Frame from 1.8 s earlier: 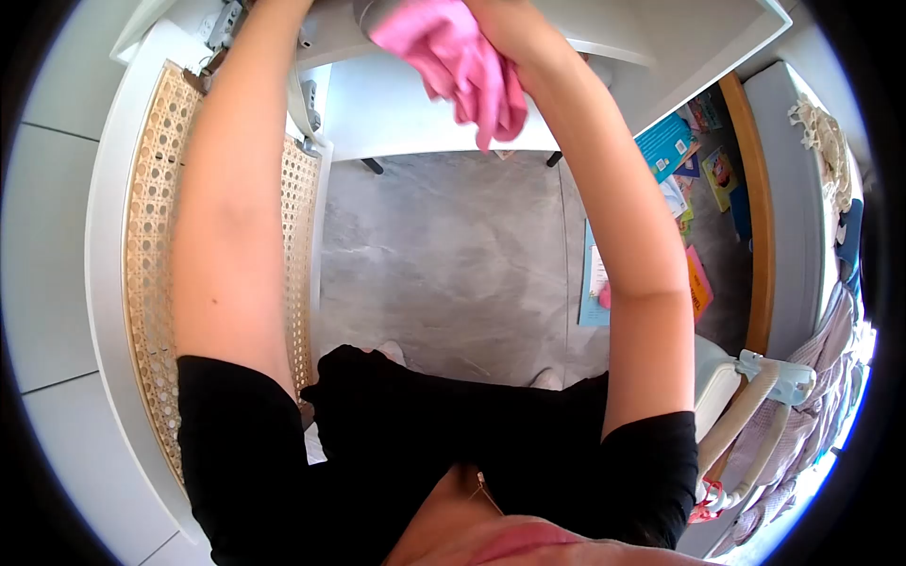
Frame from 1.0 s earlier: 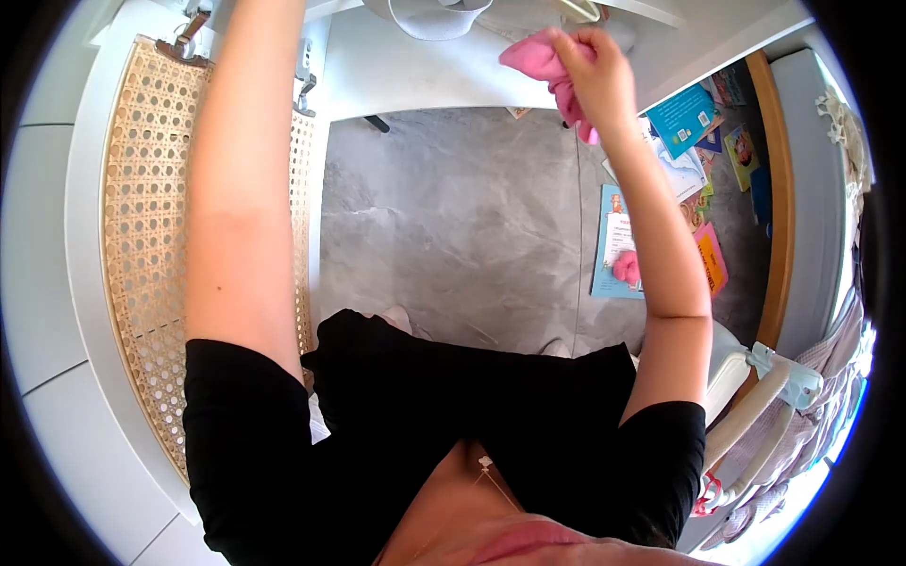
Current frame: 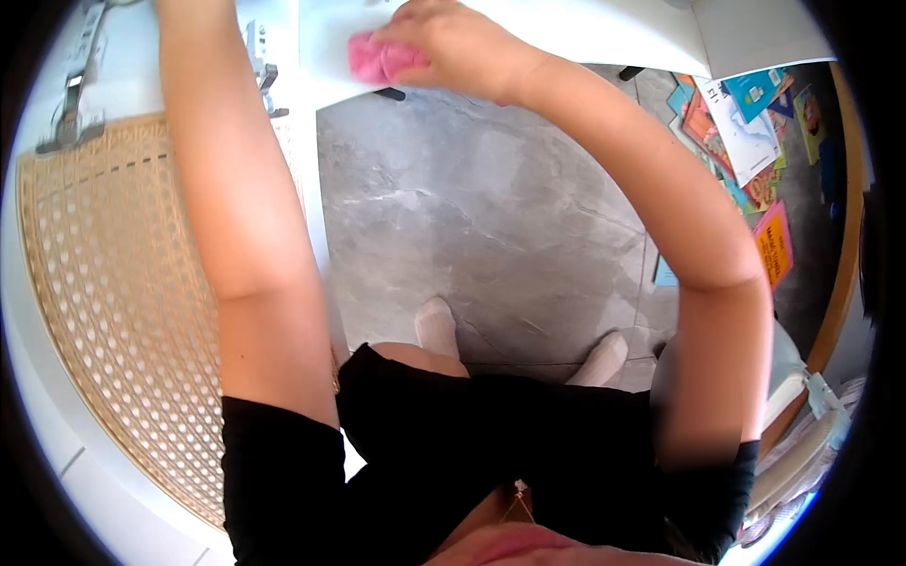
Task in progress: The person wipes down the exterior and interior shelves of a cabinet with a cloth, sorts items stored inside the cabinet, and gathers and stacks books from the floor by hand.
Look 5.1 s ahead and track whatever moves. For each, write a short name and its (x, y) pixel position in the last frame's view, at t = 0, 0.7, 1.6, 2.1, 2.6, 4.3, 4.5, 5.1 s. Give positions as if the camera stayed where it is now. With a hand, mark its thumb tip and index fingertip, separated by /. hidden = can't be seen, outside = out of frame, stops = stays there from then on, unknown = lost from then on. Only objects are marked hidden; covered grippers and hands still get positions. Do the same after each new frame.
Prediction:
pink cleaning cloth: (382, 58) hidden hidden hidden outside hidden hidden (649, 72)
right hand: (398, 70)/(377, 59) outside unknown

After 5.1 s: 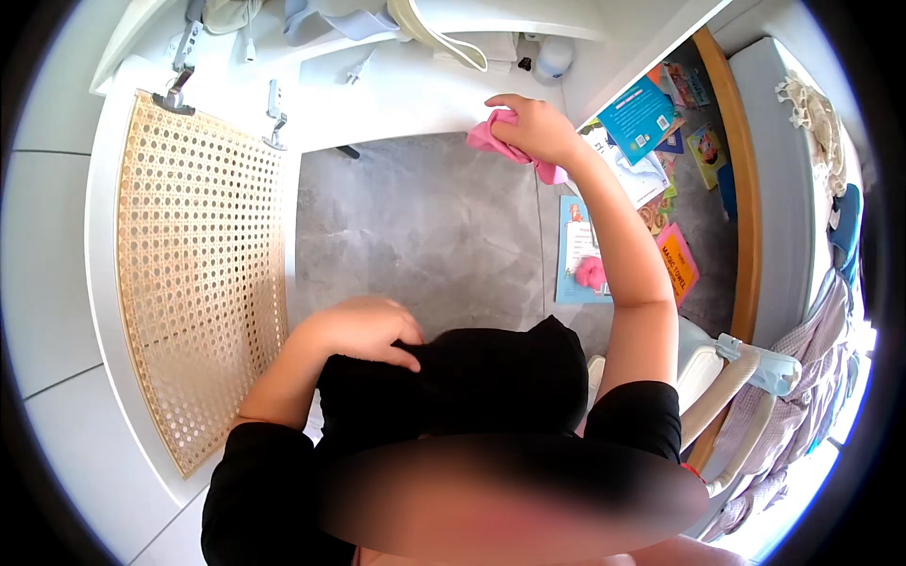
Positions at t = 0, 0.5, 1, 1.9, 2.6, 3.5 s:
pink cleaning cloth: (504, 139) (524, 145) (510, 127) (475, 79) (512, 272) (498, 301)
white towel with orange trim: (481, 50) (481, 50) (481, 50) (467, 42) (489, 246) (476, 258)
left hand: (415, 365)/(412, 338) (406, 171)/(403, 174) (483, 302)/(487, 295) (526, 259)/(524, 259) (488, 214)/(489, 211) (428, 56)/(424, 52)
right hand: (496, 127)/(494, 106) (524, 126)/(521, 114) (508, 111)/(512, 88) (470, 67)/(490, 50) (507, 261)/(517, 242) (499, 295)/(501, 278)

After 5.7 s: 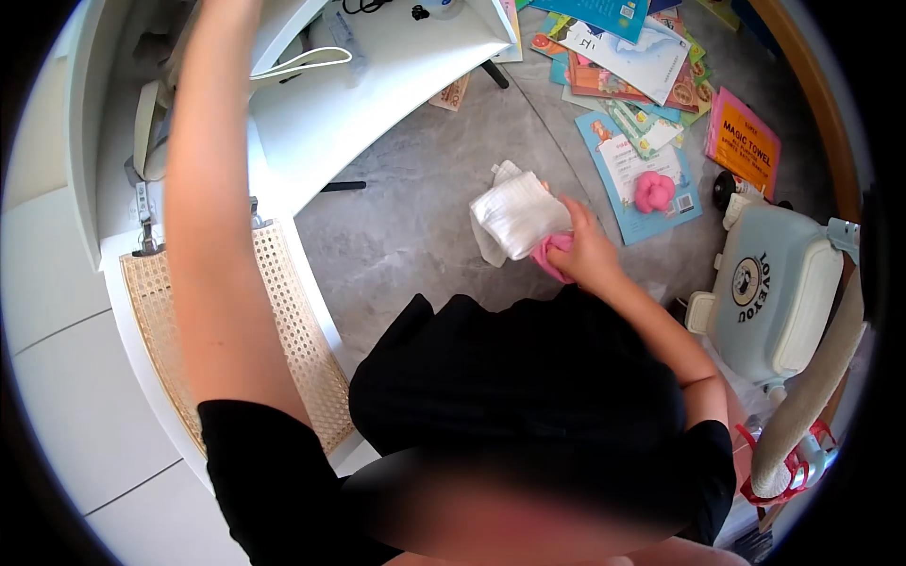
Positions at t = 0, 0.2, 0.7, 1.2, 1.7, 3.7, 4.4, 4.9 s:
pink cleaning cloth: (553, 256) (569, 238) (570, 243) (562, 249) (565, 249) (539, 304) (544, 296) (530, 297)
black gadget with black cable: (365, 6) (365, 6) outside (366, 20) (378, 107) hidden hidden hidden
translucent bluish tube: (347, 42) (347, 42) (347, 42) (347, 42) (347, 42) (347, 42) (371, 71) (308, 82)
left hand: outside (396, 58)/(405, 25) (386, 1)/(364, 1) (372, 20)/(356, 27) (373, 130)/(367, 147) outside (353, 73)/(358, 63) (308, 89)/(326, 62)
right hand: (551, 247)/(567, 196) (568, 229)/(587, 185) (571, 232)/(589, 190) (563, 243)/(575, 201) (563, 245)/(576, 188) (543, 304)/(522, 269) (548, 297)/(532, 265) (533, 295)/(517, 264)

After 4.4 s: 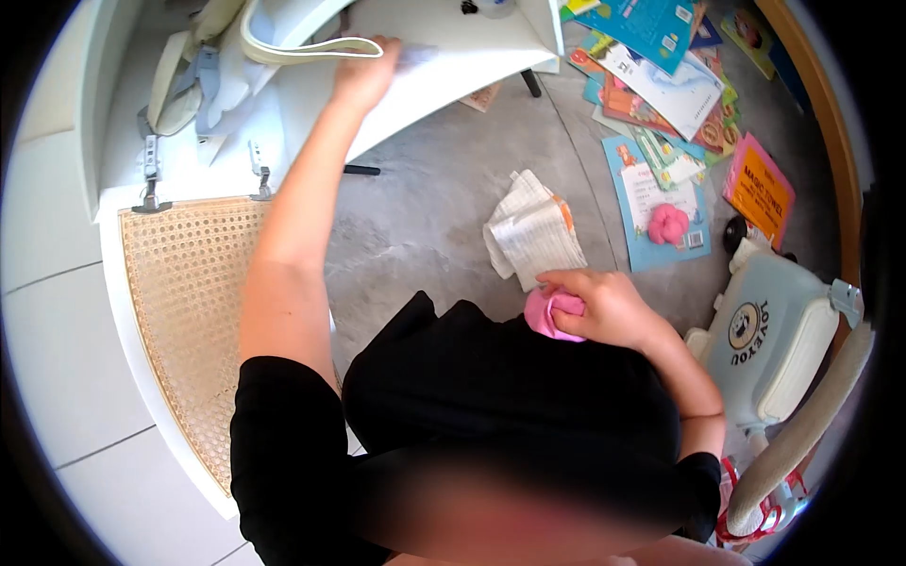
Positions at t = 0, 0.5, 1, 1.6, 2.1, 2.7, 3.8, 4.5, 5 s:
pink cleaning cloth: (553, 313) (539, 311) (536, 319) (537, 290) (546, 286) (540, 295) (530, 314) (538, 317) hidden
translucent bluish tube: (408, 57) (355, 51) hidden hidden hidden hidden hidden hidden hidden
stacked lilac and black phones: (337, 25) hidden hidden (326, 22) (335, 18) (346, 98) (357, 140) (302, 0) hidden
left hand: (390, 55)/(396, 46) (355, 58)/(377, 35) outside (353, 28)/(316, 30) (356, 29)/(318, 36) (354, 112)/(321, 103) (347, 156)/(353, 155) outside unknown
right hand: (557, 314)/(546, 280) (542, 310)/(531, 277) (538, 318)/(528, 287) (540, 291)/(535, 260) (546, 286)/(542, 258) (544, 294)/(537, 261) (534, 311)/(527, 280) (540, 315)/(532, 281) unknown

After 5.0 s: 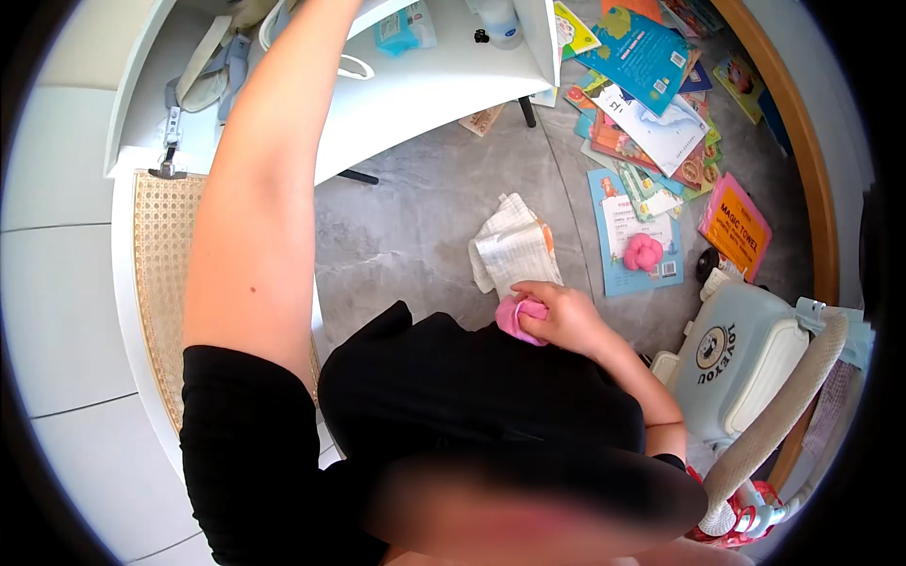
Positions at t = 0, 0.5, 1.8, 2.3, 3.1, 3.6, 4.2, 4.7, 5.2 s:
pink cleaning cloth: hidden hidden (511, 323) (517, 318) (535, 304) (525, 311) (513, 321) (522, 323) (533, 311)
long clear plastic case: (425, 25) (425, 25) (425, 25) (425, 25) (438, 4) (475, 117) (300, 4) hidden hidden

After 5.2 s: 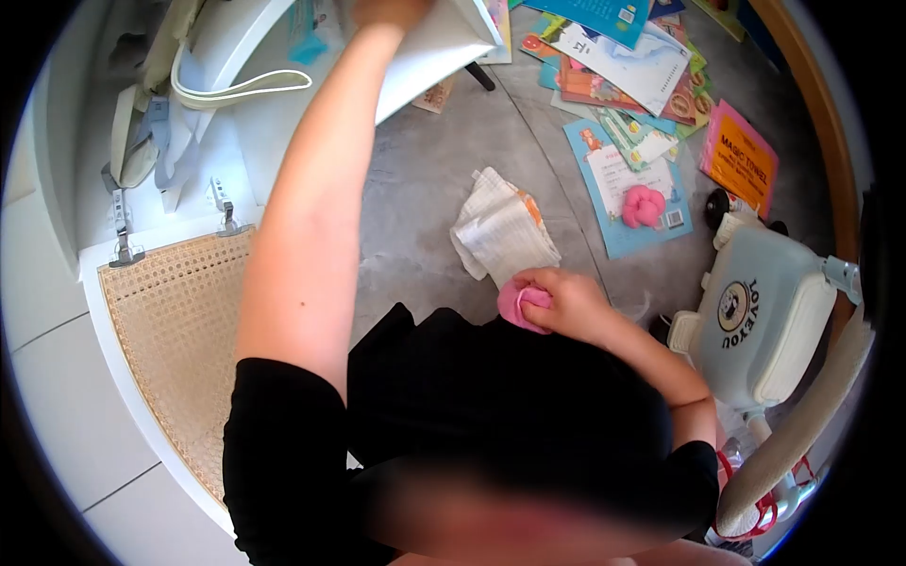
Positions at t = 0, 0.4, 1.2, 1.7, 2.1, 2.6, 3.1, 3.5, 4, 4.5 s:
pink cleaning cloth: (524, 306) (517, 311) (506, 331) (515, 317) (521, 321) (505, 332) (506, 337) stops
blue wet wipes pack: (311, 31) (311, 31) (311, 31) (311, 26) (299, 27) (332, 168) (152, 68) (179, 38) (164, 64) (211, 35)
left hand: outside (419, 23)/(399, 7) outside (355, 40)/(316, 29) (332, 42)/(320, 50) (240, 131)/(242, 110) (102, 110)/(104, 93) (168, 117)/(162, 102) (108, 139)/(125, 120) (159, 82)/(168, 81)
right hand: (525, 307)/(520, 279) (521, 314)/(517, 286) (508, 334)/(503, 305) (518, 317)/(513, 290) (523, 323)/(519, 296) (507, 333)/(501, 303) (509, 338)/(504, 307) (512, 337)/(508, 306) (506, 343)/(500, 311) (512, 344)/(505, 313)

